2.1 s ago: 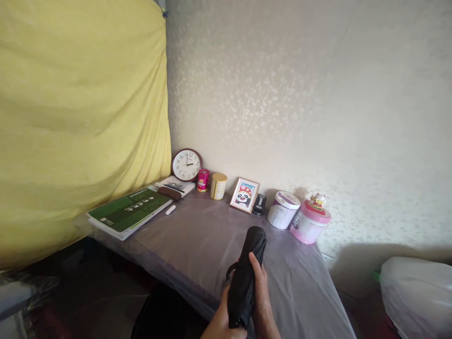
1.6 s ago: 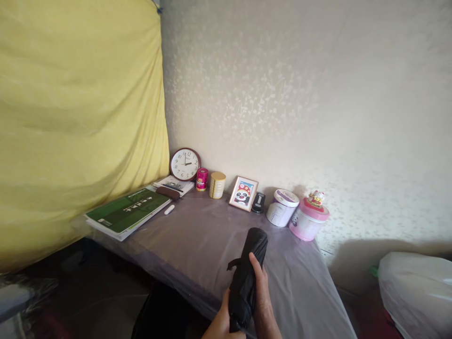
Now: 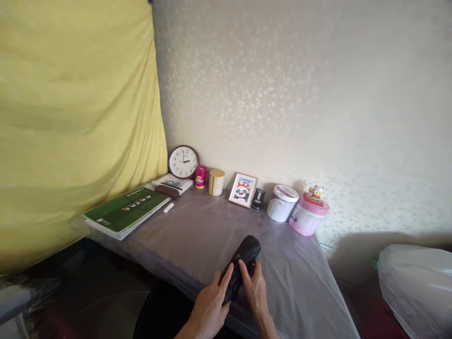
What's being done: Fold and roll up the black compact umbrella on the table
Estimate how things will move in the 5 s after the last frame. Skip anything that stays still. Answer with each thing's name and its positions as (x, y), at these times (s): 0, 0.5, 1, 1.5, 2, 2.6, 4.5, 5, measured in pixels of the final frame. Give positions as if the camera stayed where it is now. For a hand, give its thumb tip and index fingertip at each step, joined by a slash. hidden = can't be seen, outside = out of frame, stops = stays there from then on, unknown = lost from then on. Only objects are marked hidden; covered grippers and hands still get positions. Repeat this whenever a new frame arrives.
black compact umbrella: (240, 266) (238, 266) (236, 266) (236, 267) (234, 269) (235, 267) (240, 254) (243, 259)
left hand: (223, 301)/(232, 265) (222, 300)/(234, 266) (222, 299)/(236, 271) (223, 301)/(230, 268) (212, 315)/(222, 275) (209, 310)/(225, 274) (218, 284)/(218, 266) unknown
right hand: (242, 261)/(249, 257) (245, 267)/(244, 265) (239, 262)/(237, 264) (233, 255)/(232, 253) (244, 251)/(240, 249) (244, 263)/(240, 257) (271, 263)/(264, 258) unknown

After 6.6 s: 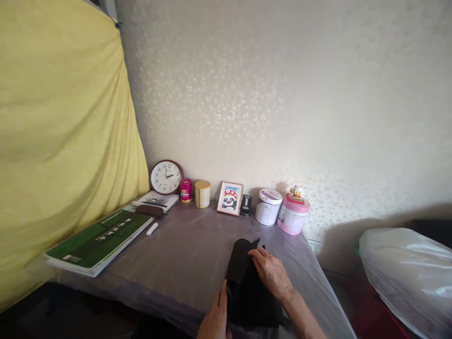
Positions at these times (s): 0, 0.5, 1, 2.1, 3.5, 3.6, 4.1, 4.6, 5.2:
left hand: (220, 334)/(226, 281) (224, 326)/(235, 299) (238, 318)/(241, 296) (229, 313)/(235, 289) outside/(235, 288) (227, 337)/(234, 287) (226, 336)/(228, 292) (234, 325)/(239, 287) (223, 315)/(235, 288)
right hand: (255, 256)/(248, 253) (239, 252)/(236, 256) (233, 256)/(232, 260) (248, 243)/(243, 244) (252, 261)/(250, 259) (246, 259)/(244, 258) (236, 262)/(237, 258) (232, 269)/(227, 275) (238, 252)/(232, 253)

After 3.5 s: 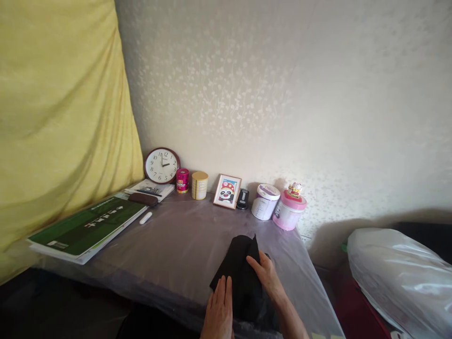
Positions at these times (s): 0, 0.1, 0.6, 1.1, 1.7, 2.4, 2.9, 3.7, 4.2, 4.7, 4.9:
left hand: (218, 330)/(229, 279) (220, 326)/(228, 279) (218, 325)/(221, 283) (227, 315)/(233, 279) (216, 305)/(229, 280) (218, 321)/(227, 279) (223, 321)/(227, 278) (222, 324)/(228, 280) (220, 325)/(227, 279) (220, 322)/(224, 282) (221, 320)/(225, 282)
right hand: (248, 255)/(246, 253) (243, 253)/(240, 252) (232, 255)/(232, 251) (228, 262)/(222, 267) (234, 246)/(227, 246) (253, 258)/(250, 248) (277, 269)/(272, 270) (269, 262)/(266, 270) (248, 242)/(245, 245) (240, 245)/(239, 243) (238, 263)/(234, 269)

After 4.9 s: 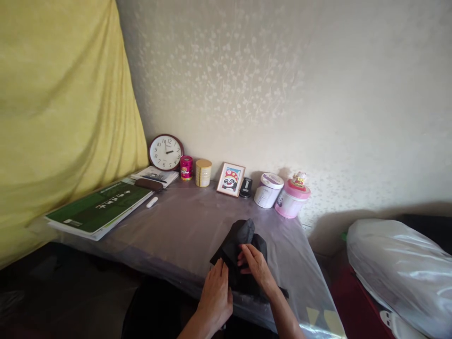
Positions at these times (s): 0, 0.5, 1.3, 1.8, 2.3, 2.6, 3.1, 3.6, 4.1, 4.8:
left hand: (224, 292)/(228, 262) (223, 292)/(227, 263) (229, 289)/(225, 264) (227, 292)/(225, 259) (229, 291)/(235, 265) (230, 283)/(238, 257) (222, 276)/(237, 257) (221, 290)/(231, 258) (224, 284)/(227, 253) (223, 285)/(229, 255)
right hand: (241, 245)/(237, 250) (237, 262)/(232, 263) (240, 231)/(233, 226) (231, 225)/(228, 229) (227, 231)/(225, 234) (228, 229)/(226, 230) (236, 240)/(229, 234) (249, 220)/(245, 220) (268, 245)/(264, 247) (270, 237)/(267, 246)

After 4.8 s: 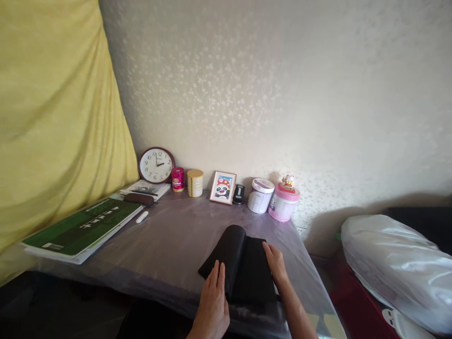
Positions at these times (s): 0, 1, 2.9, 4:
black compact umbrella: (237, 266) (228, 266) (232, 266) (231, 263)
left hand: (218, 298)/(223, 265) (218, 302)/(216, 273) (217, 296)/(218, 261) (216, 305)/(221, 264)
right hand: (264, 242)/(261, 252) (228, 230)/(229, 229) (259, 243)/(255, 250) (249, 232)/(246, 239)

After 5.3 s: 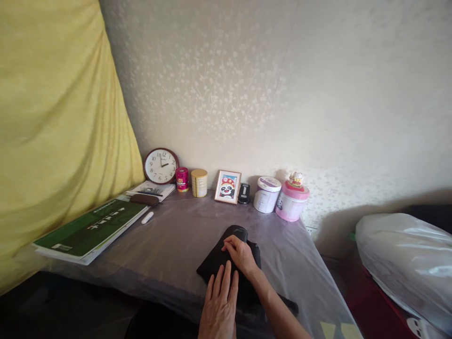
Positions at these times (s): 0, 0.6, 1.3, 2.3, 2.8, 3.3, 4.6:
black compact umbrella: (233, 266) (233, 266) (235, 264) (249, 263) (248, 271) (250, 271) (247, 269)
left hand: (224, 317)/(236, 273) (217, 308)/(227, 268) (212, 306)/(222, 263) (226, 288)/(223, 281) (226, 307)/(224, 269) (226, 313)/(222, 271) (240, 302)/(242, 278)
right hand: (228, 242)/(224, 244) (231, 236)/(225, 235) (263, 259)/(256, 257) unknown

